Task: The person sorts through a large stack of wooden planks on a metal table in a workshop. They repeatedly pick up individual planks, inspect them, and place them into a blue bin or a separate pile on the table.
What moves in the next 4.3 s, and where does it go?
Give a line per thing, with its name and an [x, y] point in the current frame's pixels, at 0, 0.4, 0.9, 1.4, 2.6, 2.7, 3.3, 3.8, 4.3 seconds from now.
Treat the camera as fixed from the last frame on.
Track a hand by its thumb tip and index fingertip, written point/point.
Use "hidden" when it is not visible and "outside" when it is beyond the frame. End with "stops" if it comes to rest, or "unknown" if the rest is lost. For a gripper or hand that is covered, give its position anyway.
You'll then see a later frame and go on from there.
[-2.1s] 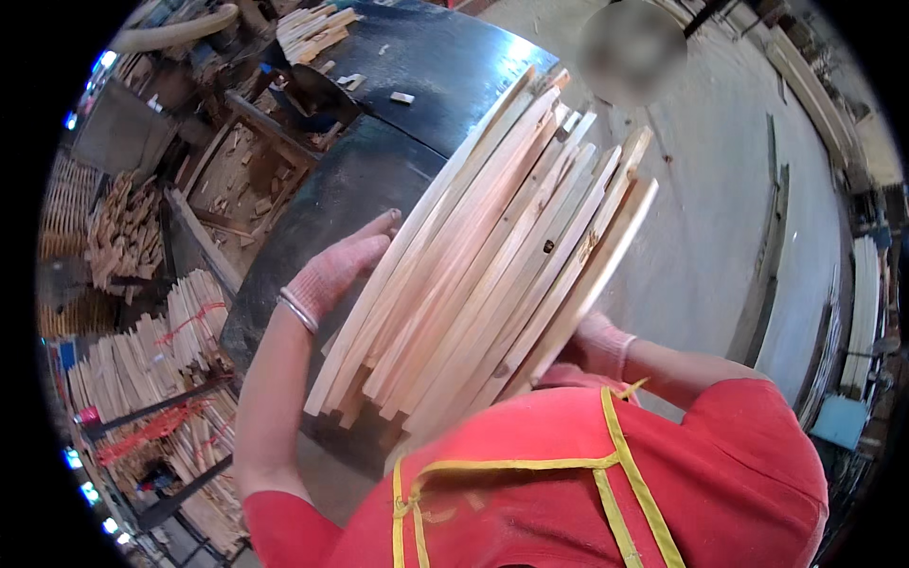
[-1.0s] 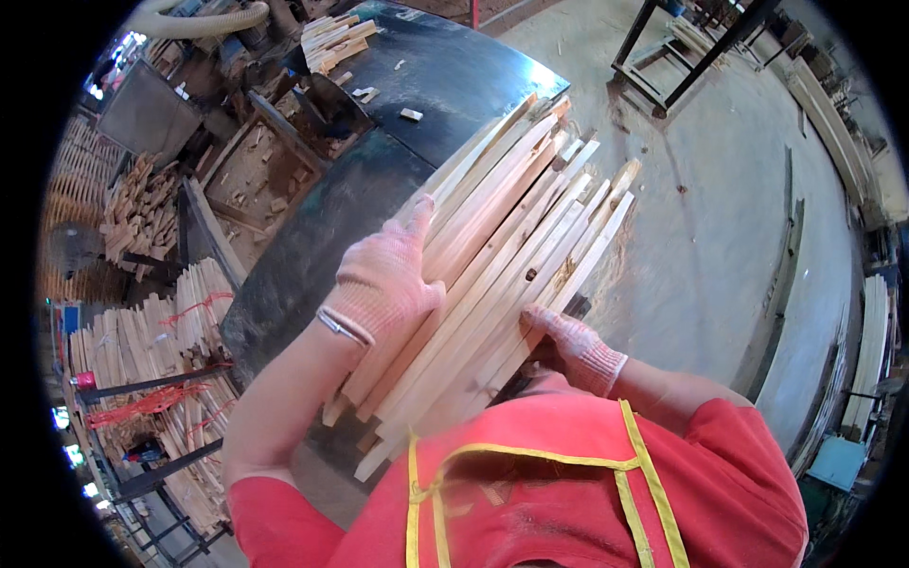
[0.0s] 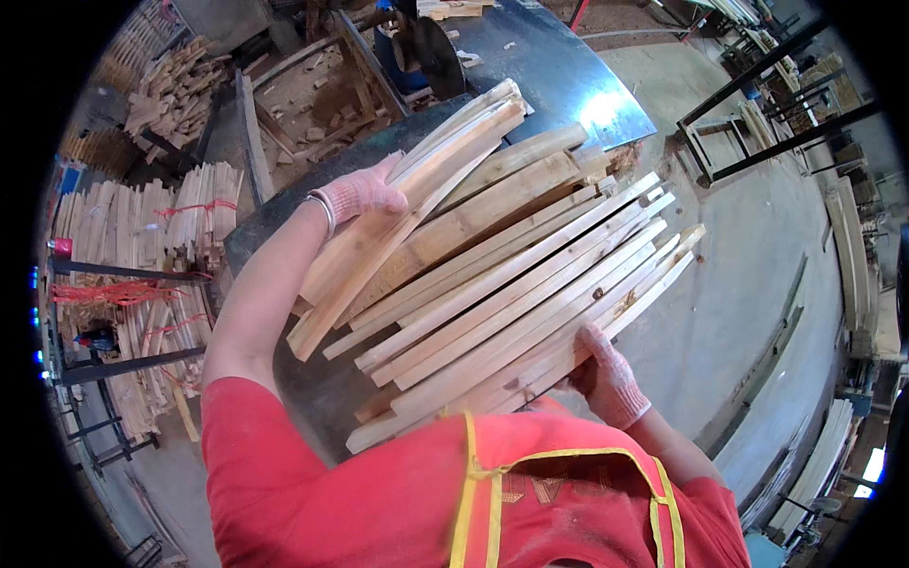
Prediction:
bunch of pale wooden planks: [398, 187] [375, 140] [361, 163] stops
tan wooden plank: [447, 241] [447, 241] [447, 241] [465, 234] [463, 234] [463, 235] [444, 236] stops
narrow pale wooden plank: hidden hidden hidden hidden [493, 263] [493, 263] [480, 267] [430, 203] [402, 211]
slim wooden plank: hidden hidden hidden hidden hidden hidden hidden [480, 268] [484, 248]
left hand: [399, 207]/[398, 158] [370, 165]/[379, 100] [393, 209]/[390, 169] [418, 244]/[414, 227] [431, 247]/[424, 223] [437, 248]/[429, 225] [471, 295]/[468, 253] [436, 214]/[428, 182] [461, 267]/[462, 236]

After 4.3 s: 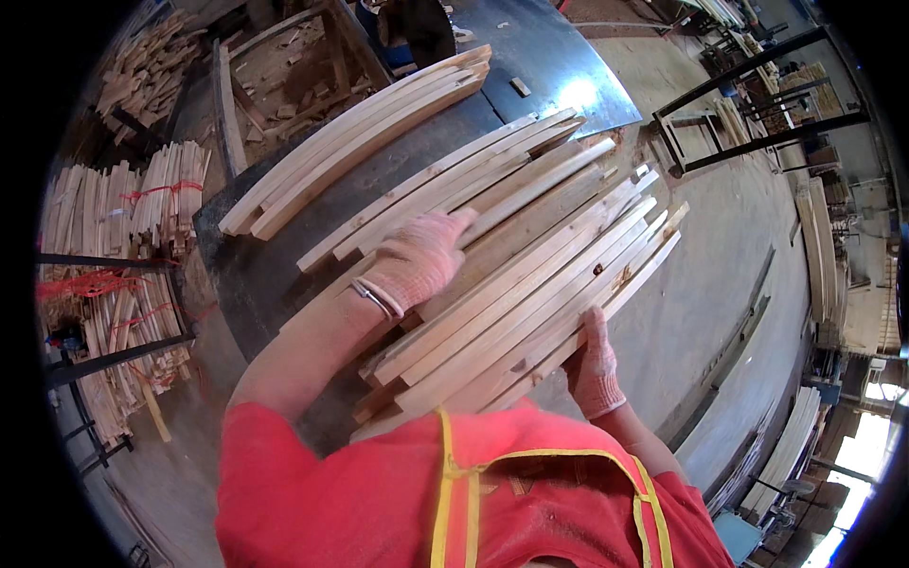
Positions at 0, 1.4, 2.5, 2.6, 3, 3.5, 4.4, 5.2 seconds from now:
bunch of pale wooden planks: [349, 136] [349, 136] [349, 136] [349, 136] [349, 136] [349, 136] [349, 136] [407, 150]
narrow pale wooden plank: [426, 177] [426, 177] [426, 177] [425, 164] [449, 165] [444, 168] [444, 168] hidden
bunch of pinkish wooden planks: hidden [503, 276] [503, 276] [503, 276] [503, 276] [505, 279] [428, 124] [408, 121]
left hand: [455, 247]/[455, 214] [363, 294]/[358, 293] [406, 200]/[389, 166] [421, 172]/[400, 151] [467, 218]/[450, 176] [519, 314]/[508, 235] [423, 149]/[436, 95] [433, 136]/[419, 93]

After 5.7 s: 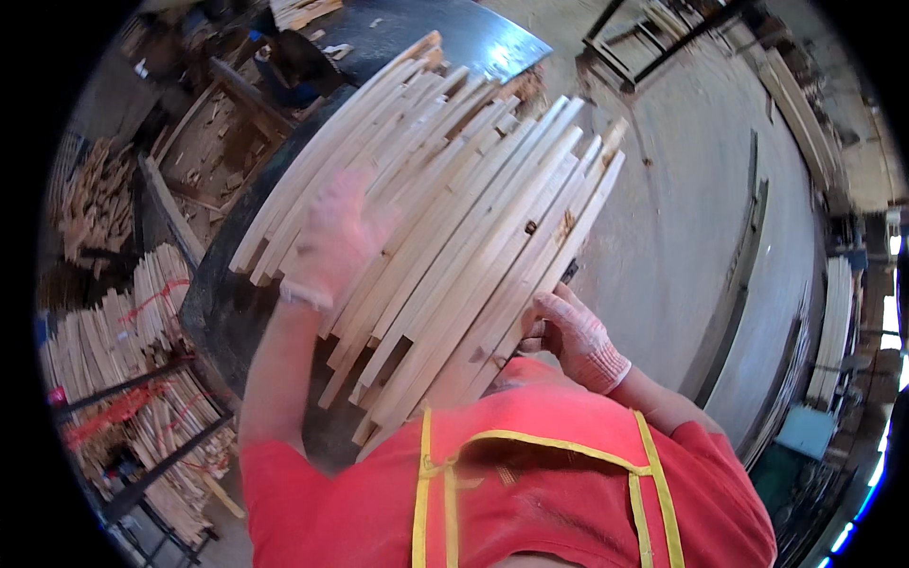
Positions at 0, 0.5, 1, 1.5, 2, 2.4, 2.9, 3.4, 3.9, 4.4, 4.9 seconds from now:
smooth pinkish wooden plank: hidden [467, 268] [449, 270] [448, 247] [380, 245] [392, 252] [449, 271] [450, 264] hidden hidden hidden
bunch of planks with a dark knot: [490, 277] [490, 277] [490, 277] [490, 277] [490, 277] [490, 277] [490, 277] [486, 273] [475, 276] [447, 244] [288, 147]
left hand: [394, 217]/[369, 160] [476, 306]/[436, 243] [455, 285]/[431, 261] [433, 285]/[424, 268] [355, 241]/[412, 234] [366, 243]/[425, 232] [443, 330]/[427, 281] [443, 335]/[422, 254] [460, 324]/[434, 239] [436, 288]/[421, 199] [303, 146]/[291, 109]
right hand: [540, 294]/[526, 289] [522, 298]/[514, 280] [520, 301]/[503, 281] [528, 300]/[514, 280] [531, 295]/[519, 278] [527, 299]/[511, 283] [519, 301]/[504, 285] [521, 301]/[507, 286] [527, 298]/[512, 286] [535, 298]/[518, 289] [539, 297]/[525, 291]

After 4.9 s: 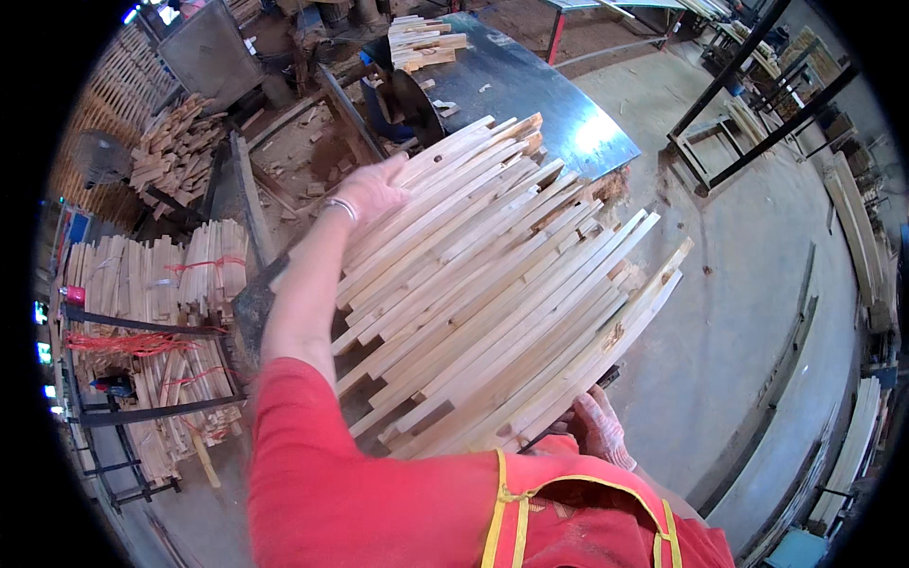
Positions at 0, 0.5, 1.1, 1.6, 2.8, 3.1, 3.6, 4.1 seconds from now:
pair of rough knotty planks: [582, 362] [582, 362] [579, 362] [502, 284] [535, 307] stops
reddish wooden plank: hidden hidden hidden [508, 304] [496, 298] [496, 290] [490, 293] [479, 296]
left hand: [404, 192]/[401, 152] [466, 241]/[456, 188] [537, 404]/[521, 352] [442, 331]/[430, 302] [457, 336]/[452, 309] [454, 330]/[450, 304] [444, 327]/[441, 304] [426, 345]/[427, 318]
right hand: [580, 393]/[569, 383] [570, 387]/[561, 379] [563, 381]/[546, 375] [592, 392]/[580, 381] [573, 403]/[562, 386] [576, 402]/[567, 385] [572, 407]/[565, 395] [572, 410]/[567, 399]

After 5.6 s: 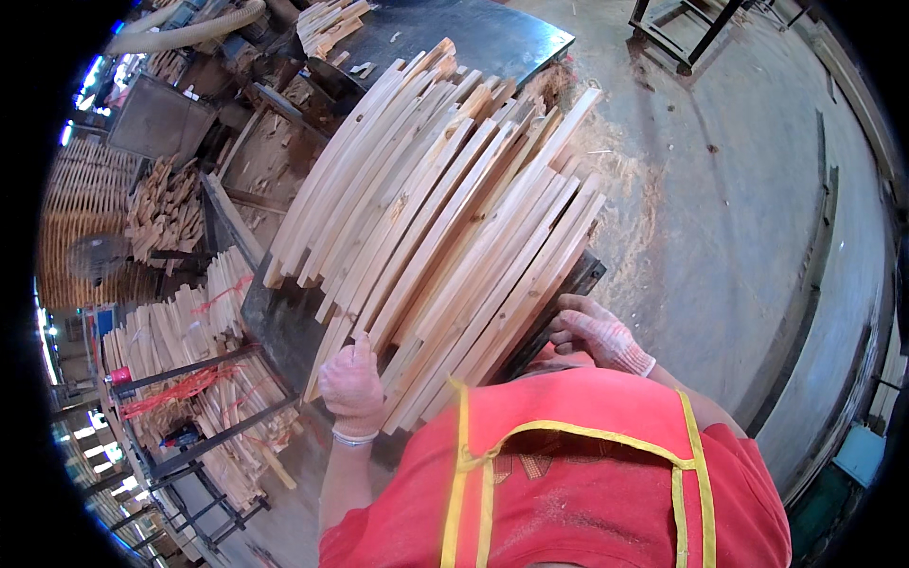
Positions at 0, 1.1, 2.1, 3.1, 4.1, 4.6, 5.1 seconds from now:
stack of wooden planks: [490, 277] [490, 277] [490, 277] [490, 277] [503, 273] [510, 272] [497, 268]
pink-edged wooden plank: [483, 220] [466, 240] [447, 271] [425, 262] [428, 249] stops
left hand: [371, 358]/[362, 338] [392, 337]/[385, 313] [394, 361]/[381, 333] [381, 347]/[357, 314] [451, 327]/[416, 290] [486, 352]/[429, 293] [493, 348]/[443, 287]
right hand: [560, 314]/[556, 300] [560, 313]/[556, 299] [549, 311]/[543, 299] [557, 311]/[551, 300] [523, 309]/[528, 287] [521, 310]/[512, 293] [530, 303]/[523, 297]

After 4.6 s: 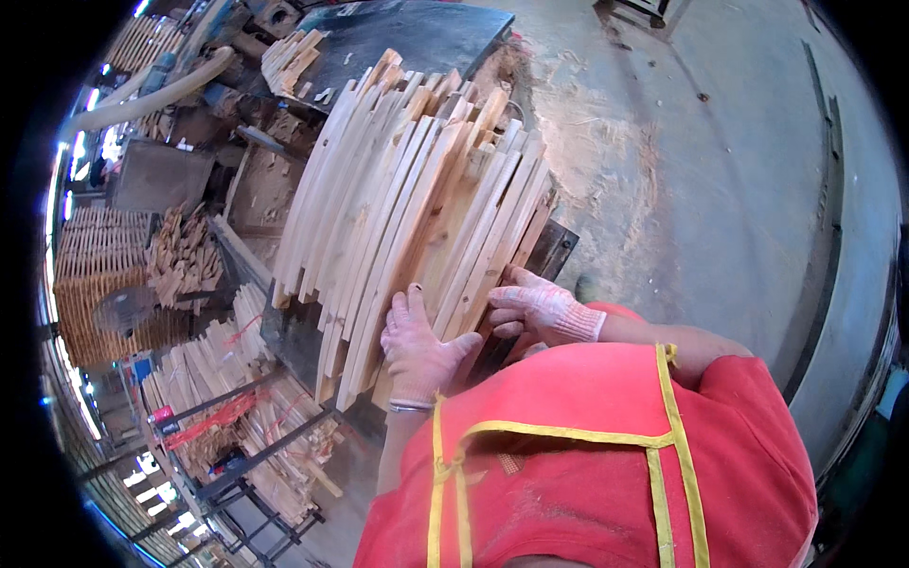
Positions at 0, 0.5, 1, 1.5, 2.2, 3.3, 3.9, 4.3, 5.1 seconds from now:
stack of wooden planks: [476, 256] [470, 254] [463, 251] [465, 276] stops
orange-streaked wooden plank: hidden hidden hidden hidden [353, 236] [373, 235] [340, 215] [307, 164] [343, 161]
left hand: [471, 337]/[409, 288] [474, 332]/[416, 281] [457, 310]/[397, 272] [429, 320]/[385, 279] [315, 232]/[290, 222] [352, 267]/[345, 249] [322, 256]/[318, 248] [300, 183]/[298, 175] [315, 196]/[313, 211]
right hand: [490, 291]/[486, 276] [499, 283]/[496, 278] [481, 273]/[477, 254] [540, 270]/[529, 262] [592, 206]/[591, 197] [663, 243]/[664, 235] [677, 242]/[682, 247] [660, 283]/[663, 274] [577, 18]/[582, 14]

